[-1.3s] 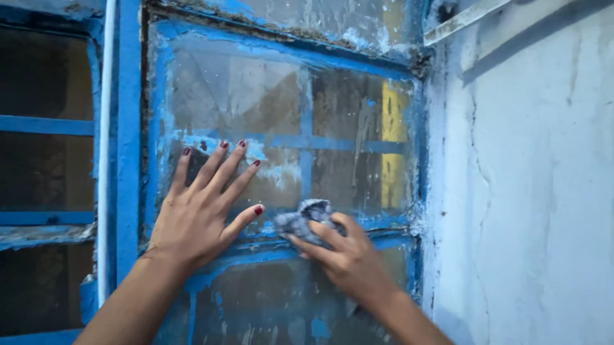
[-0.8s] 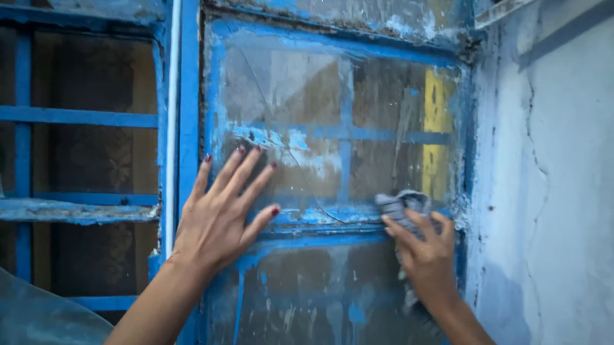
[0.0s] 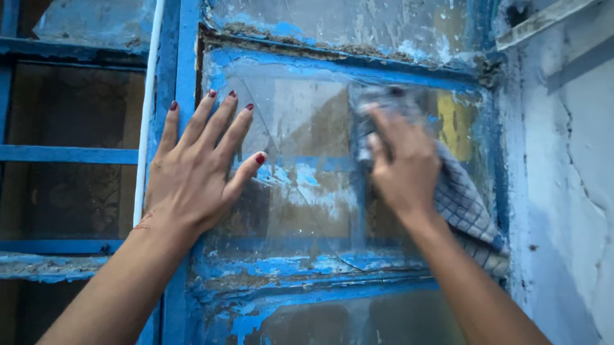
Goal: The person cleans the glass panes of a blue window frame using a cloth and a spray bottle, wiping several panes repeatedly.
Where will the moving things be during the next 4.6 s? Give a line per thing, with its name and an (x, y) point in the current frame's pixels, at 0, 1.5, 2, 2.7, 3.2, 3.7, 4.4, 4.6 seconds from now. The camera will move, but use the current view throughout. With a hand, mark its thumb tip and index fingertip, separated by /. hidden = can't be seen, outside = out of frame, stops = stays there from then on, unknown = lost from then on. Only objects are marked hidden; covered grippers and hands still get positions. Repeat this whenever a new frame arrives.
blue-grey checked cloth: (427, 163) (304, 134) (280, 201) (262, 240) (456, 186) (357, 185) (339, 179) (464, 174)
left hand: (262, 158)/(248, 107) (245, 162)/(209, 96) (238, 168)/(198, 103) (228, 180)/(182, 114) (310, 195)/(302, 149) (313, 203)/(304, 150) stops
right hand: (374, 145)/(373, 112) (279, 109)/(273, 90) (268, 189)/(238, 163) (239, 256)/(222, 241) (459, 152)/(460, 128) (352, 189)/(343, 158) (342, 192)/(329, 173) (462, 127)/(456, 115)

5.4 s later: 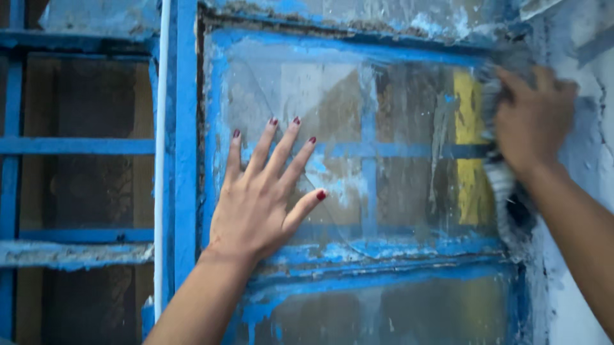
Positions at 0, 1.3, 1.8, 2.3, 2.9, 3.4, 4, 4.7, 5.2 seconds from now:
blue-grey checked cloth: (504, 149) (378, 234) (282, 163) (268, 218) (382, 224) (392, 135) (424, 122) (422, 194) (479, 159)
left hand: (322, 194)/(312, 139) (267, 224)/(260, 168) (255, 213)/(218, 151) (251, 221)/(220, 156) (298, 202)/(280, 148) (324, 191)/(316, 137) stops
right hand: (505, 101)/(494, 81) (386, 257)/(363, 246) (282, 175)/(268, 158) (256, 257)/(244, 240) (381, 233)/(369, 213) (382, 111)/(407, 87) (416, 117)/(434, 98) (427, 228)/(431, 204) (480, 151)/(489, 135)

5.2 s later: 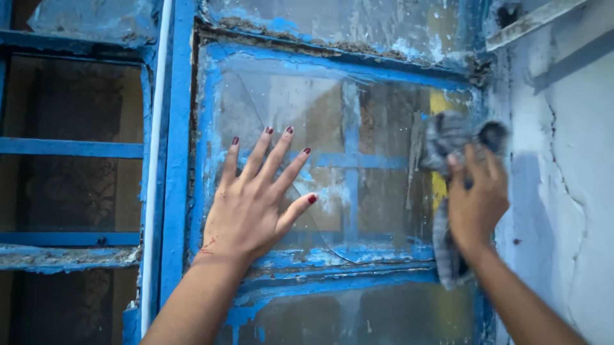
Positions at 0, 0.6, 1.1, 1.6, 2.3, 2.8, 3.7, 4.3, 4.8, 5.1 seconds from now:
blue-grey checked cloth: (453, 172) (446, 129) (330, 174) (255, 153) (252, 184) (244, 112) outside outside outside outside
left hand: (313, 200)/(306, 149) (311, 199)/(305, 150) (307, 203)/(298, 159) (253, 200)/(197, 125) (249, 230)/(183, 132) (243, 233)/(186, 151) outside outside outside outside
right hand: (453, 165)/(462, 151) (459, 130)/(456, 102) (339, 198)/(319, 175) (263, 173)/(251, 151) (244, 226)/(217, 203) (257, 142)/(231, 114) outside outside outside outside

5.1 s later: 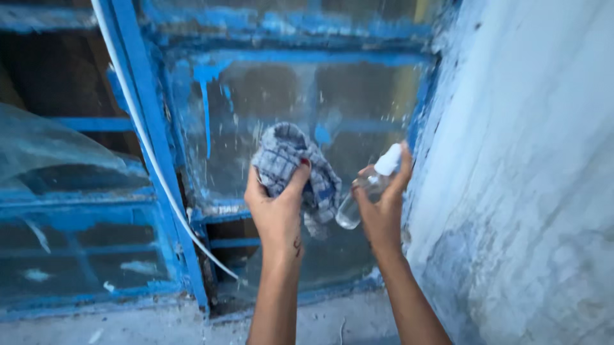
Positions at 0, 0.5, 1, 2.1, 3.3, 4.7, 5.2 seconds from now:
blue-grey checked cloth: (293, 171) (254, 156) (171, 196) (260, 176) (296, 146) (318, 154) (259, 183)
small clear spray bottle with white nozzle: (367, 189) (391, 196) (312, 231) (413, 228) (448, 163) (431, 159) (331, 187)
left hand: (304, 163)/(288, 152) (264, 143)/(238, 129) (175, 182)/(147, 172) (282, 174)/(261, 167) (326, 161)/(344, 133) (361, 166)/(376, 156) (286, 192)/(309, 172)
right hand: (358, 185)/(404, 147) (371, 167)/(407, 134) (296, 210)/(322, 175) (390, 218)/(417, 192) (427, 161)/(458, 140) (421, 153)/(450, 126) (326, 181)/(352, 152)

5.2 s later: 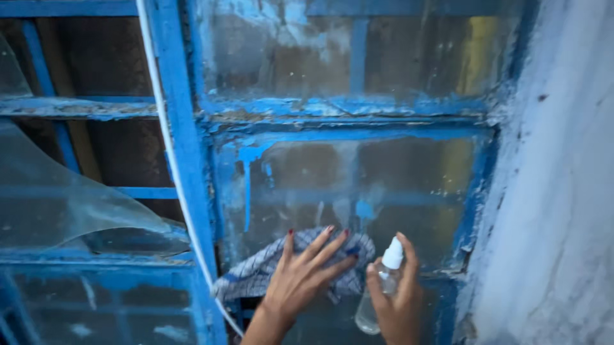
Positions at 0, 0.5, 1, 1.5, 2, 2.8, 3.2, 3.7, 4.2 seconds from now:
blue-grey checked cloth: (297, 264) (260, 242) (240, 256) (247, 254) (249, 183) (287, 275) (266, 171) (316, 154) (364, 186)
small clear spray bottle with white nozzle: (379, 286) (311, 261) (276, 261) (289, 270) (351, 254) (384, 273) (406, 278) (445, 270) (483, 261)
left hand: (326, 275)/(352, 255) (275, 257)/(267, 220) (267, 262)/(259, 230) (278, 272)/(256, 242) (274, 195)/(257, 155) (297, 284)/(321, 261) (272, 177)/(280, 148) (336, 171)/(352, 144) (406, 198)/(425, 183)
right hand: (371, 267)/(400, 235) (297, 246)/(323, 204) (260, 240)/(272, 205) (271, 249)/(289, 211) (340, 228)/(367, 197) (370, 249)/(397, 213) (391, 252)/(420, 220) (432, 244)/(467, 214) (470, 235)/(507, 204)

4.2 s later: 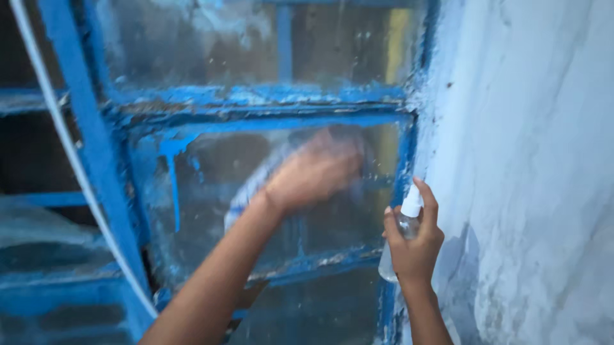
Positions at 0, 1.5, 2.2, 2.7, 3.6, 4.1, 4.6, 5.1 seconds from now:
blue-grey checked cloth: (297, 172) (346, 187) (339, 163) (299, 188) (209, 192) (159, 176) (179, 263) (112, 300)
small clear spray bottle with white nozzle: (401, 233) (424, 256) (423, 263) (396, 267) (329, 273) (282, 283) (246, 305) (224, 325)
left hand: (336, 182)/(353, 166) (385, 187)/(400, 172) (357, 169)/(375, 148) (310, 195)/(329, 176) (221, 201)/(231, 180) (193, 178)/(172, 149) (187, 283)/(179, 249) (119, 308)/(80, 292)
right hand: (390, 211)/(418, 179) (415, 234)/(441, 211) (410, 245)/(434, 217) (386, 246)/(409, 219) (319, 253)/(339, 224) (271, 264)/(288, 234) (231, 288)/(244, 253) (205, 315)/(212, 276)

